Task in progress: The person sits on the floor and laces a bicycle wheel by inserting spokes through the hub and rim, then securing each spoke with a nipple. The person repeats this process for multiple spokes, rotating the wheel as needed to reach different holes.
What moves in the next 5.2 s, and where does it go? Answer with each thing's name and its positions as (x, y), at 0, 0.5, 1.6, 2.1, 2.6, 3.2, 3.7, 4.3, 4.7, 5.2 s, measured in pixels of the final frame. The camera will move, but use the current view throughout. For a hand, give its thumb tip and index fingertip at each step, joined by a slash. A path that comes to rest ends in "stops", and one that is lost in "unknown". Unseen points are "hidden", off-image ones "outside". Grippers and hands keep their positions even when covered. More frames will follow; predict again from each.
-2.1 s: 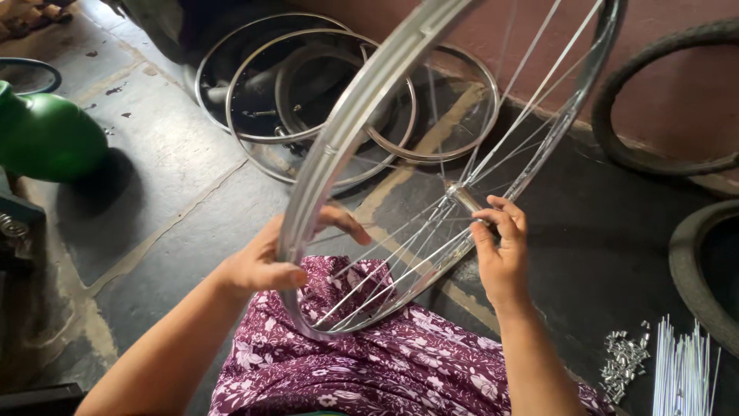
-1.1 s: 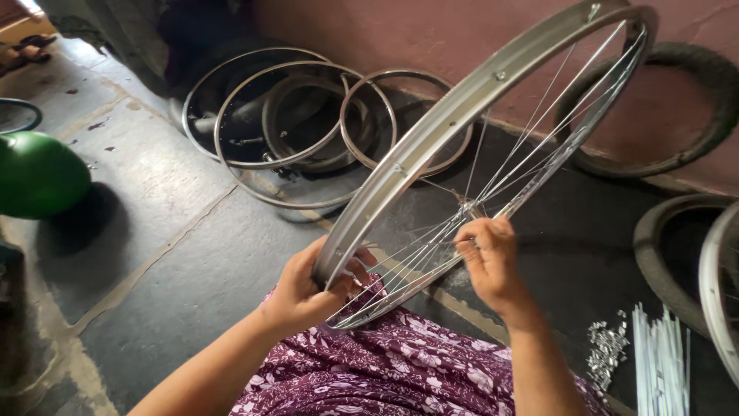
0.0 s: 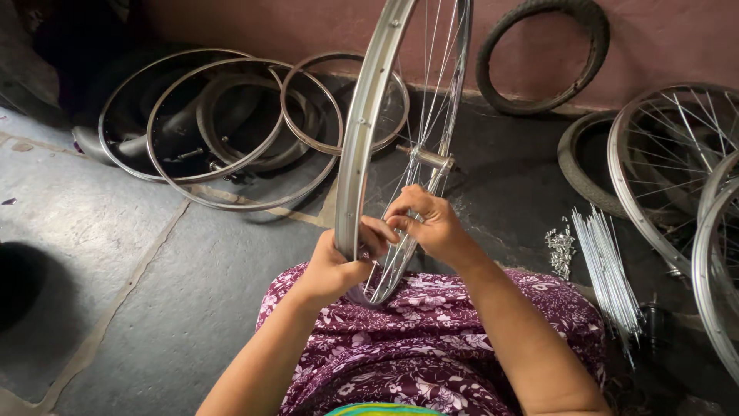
left hand: (366, 267)/(377, 256) (403, 251)/(416, 212) (418, 253)/(418, 238) (399, 286)/(404, 269) (412, 270)/(417, 254) (448, 226)/(450, 215) (466, 239)/(463, 231) (450, 237)/(462, 231) (466, 235)/(473, 235) (469, 235)/(478, 232)
right hand: (389, 221)/(392, 217) (409, 209)/(411, 205) (552, 251)/(553, 240) (545, 247)/(544, 238) (578, 232)/(578, 237) (539, 226)/(541, 220) (425, 313)/(423, 304) (429, 323)/(426, 316) (433, 335)/(437, 328) (504, 258)/(507, 244)

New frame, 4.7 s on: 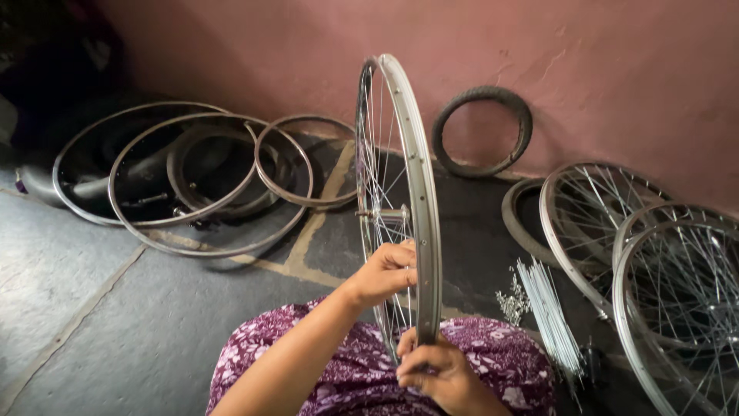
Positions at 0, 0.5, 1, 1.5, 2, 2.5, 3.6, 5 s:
small metal spoke nipple: hidden (452, 295) (438, 274) (434, 279) (435, 278) (432, 285) hidden hidden
right hand: (397, 384)/(401, 376) (460, 302)/(462, 288) (442, 291)/(440, 276) (430, 287)/(435, 279) (433, 287)/(437, 277) (432, 298)/(430, 286) (428, 298)/(423, 282) (424, 294)/(425, 283)

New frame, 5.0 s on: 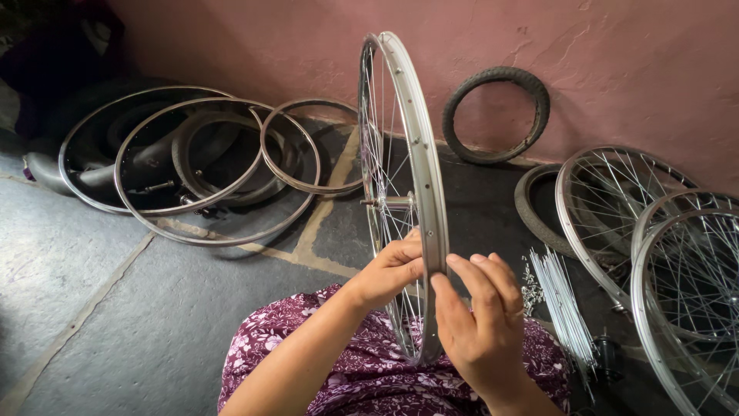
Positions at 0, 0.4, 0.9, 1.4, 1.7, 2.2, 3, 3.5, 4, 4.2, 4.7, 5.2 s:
partly laced silver bicycle wheel: (401, 202) (399, 204) (391, 201) (377, 206) (366, 206) (368, 201) (361, 199) (376, 216) (377, 218) (377, 217) (384, 207) (363, 205)
thin steel spoke: hidden hidden hidden hidden hidden hidden hidden hidden hidden hidden (529, 223) (491, 236)
left hand: (432, 268)/(446, 266) (429, 277)/(437, 278) (415, 286)/(427, 279) (397, 296)/(397, 297) (375, 296)/(374, 307) (332, 292)/(357, 274) (278, 306)/(258, 239) (279, 353)/(257, 301) (269, 372)/(243, 312) (265, 367)/(245, 311) (285, 333)/(271, 277) (232, 307)/(212, 239)
right hand: (436, 285)/(438, 275) (416, 327)/(447, 297) (389, 328)/(453, 256) (371, 366)/(403, 306) (347, 382)/(386, 349) (339, 380)/(358, 345) (392, 277)/(398, 286) (537, 301)/(550, 298) (557, 307)/(566, 308) (547, 306)/(562, 302) (528, 219)/(527, 209) (484, 231)/(472, 226)

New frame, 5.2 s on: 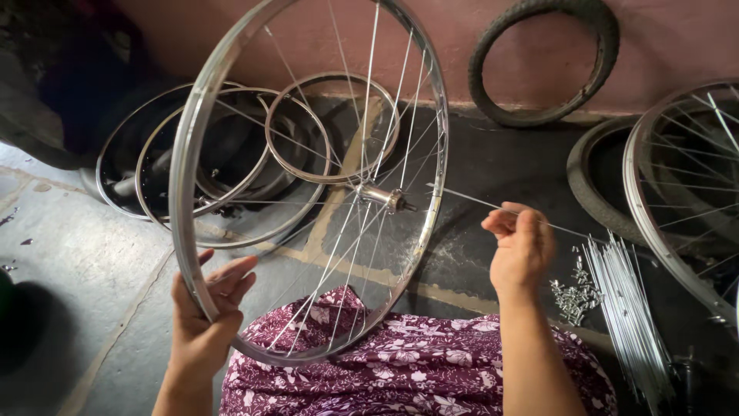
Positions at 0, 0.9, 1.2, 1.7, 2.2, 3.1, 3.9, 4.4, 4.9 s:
partly laced silver bicycle wheel: (372, 195) (377, 197) (387, 197) stops
thin steel spoke: (536, 221) (491, 219) (476, 225) (455, 219) (450, 220) (342, 174) (341, 166) (340, 173) (311, 222)
left hand: (237, 314)/(207, 249) (236, 320)/(205, 253) (262, 328)/(233, 265) (277, 233)/(296, 210) (364, 189)/(365, 184) (246, 115)/(249, 115) (328, 95)/(315, 57) (289, 114)/(293, 88) (242, 221)/(258, 212)
right hand: (527, 215)/(511, 209) (472, 214)/(466, 210) (451, 212)/(450, 211) (433, 214)/(431, 209) (432, 218)/(430, 213) (428, 225)/(421, 214) stops

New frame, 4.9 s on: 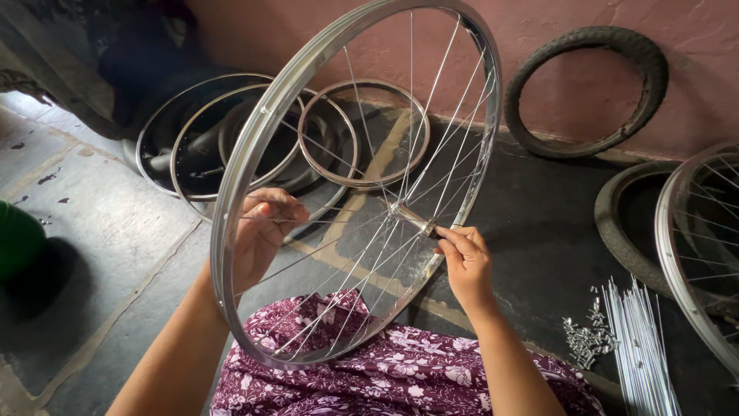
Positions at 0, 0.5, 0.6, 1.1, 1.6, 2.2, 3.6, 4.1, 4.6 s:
partly laced silver bicycle wheel: (406, 215) (408, 215) (408, 215) (425, 214) (418, 216) (414, 219) (433, 213) (418, 213) (418, 211)
thin steel spoke: (329, 222) (335, 225) (338, 226) (346, 227) (340, 229) hidden hidden hidden hidden
left hand: (264, 211)/(281, 205) (178, 252)/(274, 229) (247, 288)/(290, 234) (296, 286)/(305, 228) (288, 309)/(313, 280) (269, 331)/(278, 322) (422, 319)/(439, 282) (409, 310)/(449, 306) (440, 307)/(445, 304)
right hand: (442, 241)/(438, 230) (442, 240)/(442, 226) (432, 242)/(435, 225) (440, 229)/(434, 221) (464, 233)/(465, 215) (565, 318)/(566, 309) (395, 405)/(393, 400) stops

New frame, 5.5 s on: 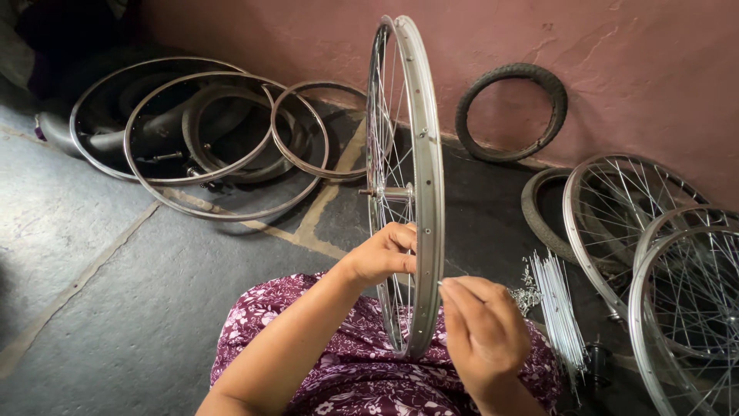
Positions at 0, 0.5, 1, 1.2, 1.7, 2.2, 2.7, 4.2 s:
small metal spoke nipple: (440, 282) (438, 273) (432, 273) (430, 274) (432, 272) (428, 272) (428, 271) hidden
left hand: (422, 271)/(430, 266) (425, 272)/(433, 270) (424, 268)/(428, 265) (420, 267)/(425, 267) (419, 266)/(426, 265) (420, 266)/(426, 265) (417, 269)/(424, 268) (415, 283)/(423, 283)
right hand: (439, 290)/(443, 282) (429, 284)/(432, 272) (426, 279)/(434, 272) (423, 281)/(432, 273) (425, 282)/(432, 272) (422, 284)/(427, 273) (420, 283)/(428, 272) (542, 409)/(599, 396)

